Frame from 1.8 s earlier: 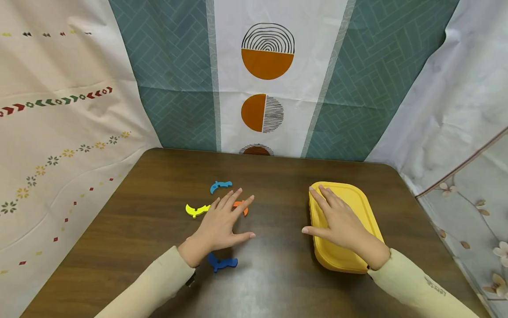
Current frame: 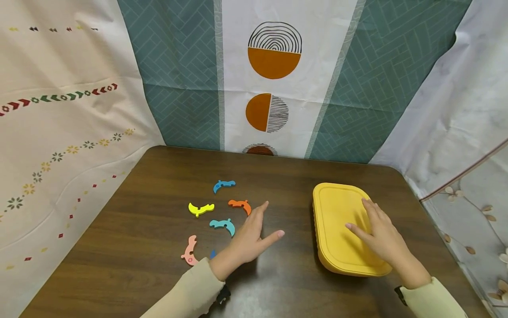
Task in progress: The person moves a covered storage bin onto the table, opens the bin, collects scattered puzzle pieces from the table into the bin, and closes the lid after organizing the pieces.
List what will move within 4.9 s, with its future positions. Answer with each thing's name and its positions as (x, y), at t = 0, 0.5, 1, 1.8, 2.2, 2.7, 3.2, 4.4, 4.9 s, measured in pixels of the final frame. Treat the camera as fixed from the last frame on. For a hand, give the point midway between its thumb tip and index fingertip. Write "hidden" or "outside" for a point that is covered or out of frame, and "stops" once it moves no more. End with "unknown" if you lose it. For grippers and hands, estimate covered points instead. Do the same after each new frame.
yellow plastic storage bin: (348, 237) (348, 237) (348, 237) (348, 237) (347, 236) (347, 235) (343, 235) hidden (321, 232)
yellow plastic bin lid: (350, 227) (350, 227) (350, 227) (350, 227) (349, 227) (349, 228) (344, 227) hidden (322, 223)
left hand: (273, 216) (286, 221) (303, 223) unknown
right hand: (354, 211) (364, 213) (369, 214) (371, 219) (371, 222) (371, 222) (367, 221) unknown

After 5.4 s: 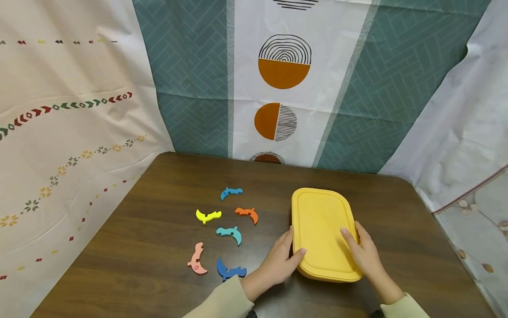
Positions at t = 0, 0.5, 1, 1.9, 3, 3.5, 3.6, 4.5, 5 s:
yellow plastic storage bin: (324, 241) (315, 239) (309, 237) (300, 234) (297, 233) (295, 233) stops
yellow plastic bin lid: (325, 232) (315, 231) (310, 229) (301, 225) (298, 224) (296, 224) stops
left hand: (297, 237) (287, 234) (282, 233) (273, 228) (269, 215) stops
right hand: (349, 225) (339, 225) (334, 223) (323, 220) (321, 222) (317, 225) (317, 226) (316, 224) (316, 221)

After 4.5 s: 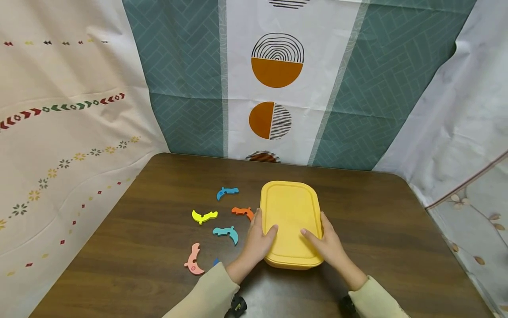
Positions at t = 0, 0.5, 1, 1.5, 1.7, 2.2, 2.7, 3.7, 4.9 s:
yellow plastic bin lid: (291, 222) (291, 218) (291, 218) (294, 216) (296, 216) (303, 218) (312, 221) (327, 226) (345, 234)
right hand: (312, 221) (312, 218) (313, 217) (316, 216) (318, 216) (327, 218) (336, 219) (353, 223) (373, 229)

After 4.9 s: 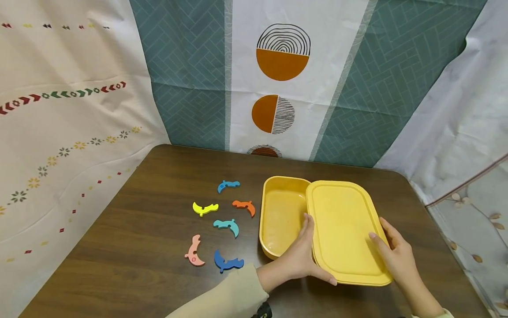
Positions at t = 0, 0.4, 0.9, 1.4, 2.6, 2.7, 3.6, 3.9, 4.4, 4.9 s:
yellow plastic bin lid: (347, 231) (356, 233) (360, 235) (365, 237) (371, 246) (370, 247) (366, 252) stops
right hand: (375, 226) (385, 230) (394, 234) (400, 237) (406, 247) (405, 247) (398, 252) (400, 255) (397, 257) (394, 261)

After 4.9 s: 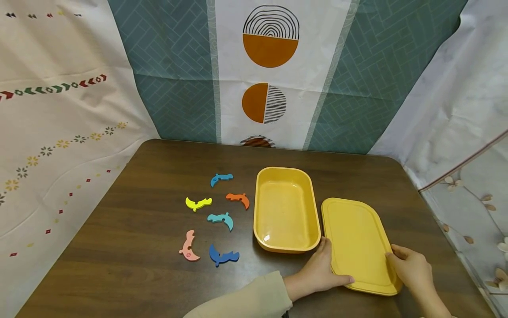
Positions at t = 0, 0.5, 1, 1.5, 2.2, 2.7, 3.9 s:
left hand: (339, 256) (339, 258) (338, 258) (343, 262) (338, 272) (325, 262) (262, 200)
right hand: (389, 247) (387, 250) (385, 248) (380, 248) (372, 242) (355, 236) (325, 230)

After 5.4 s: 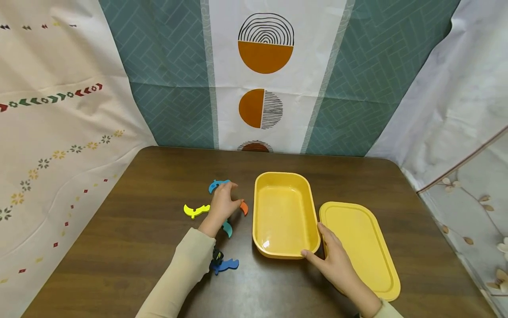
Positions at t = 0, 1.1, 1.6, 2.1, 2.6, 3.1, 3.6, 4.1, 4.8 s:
orange puzzle piece: (240, 205) (241, 205) (242, 205) (242, 204) (244, 204) (242, 202) (241, 196) (243, 192) (264, 198)
left hand: (238, 194) (235, 204) (236, 206) (236, 207) (235, 208) (234, 204) (234, 199) (237, 196) (257, 198)

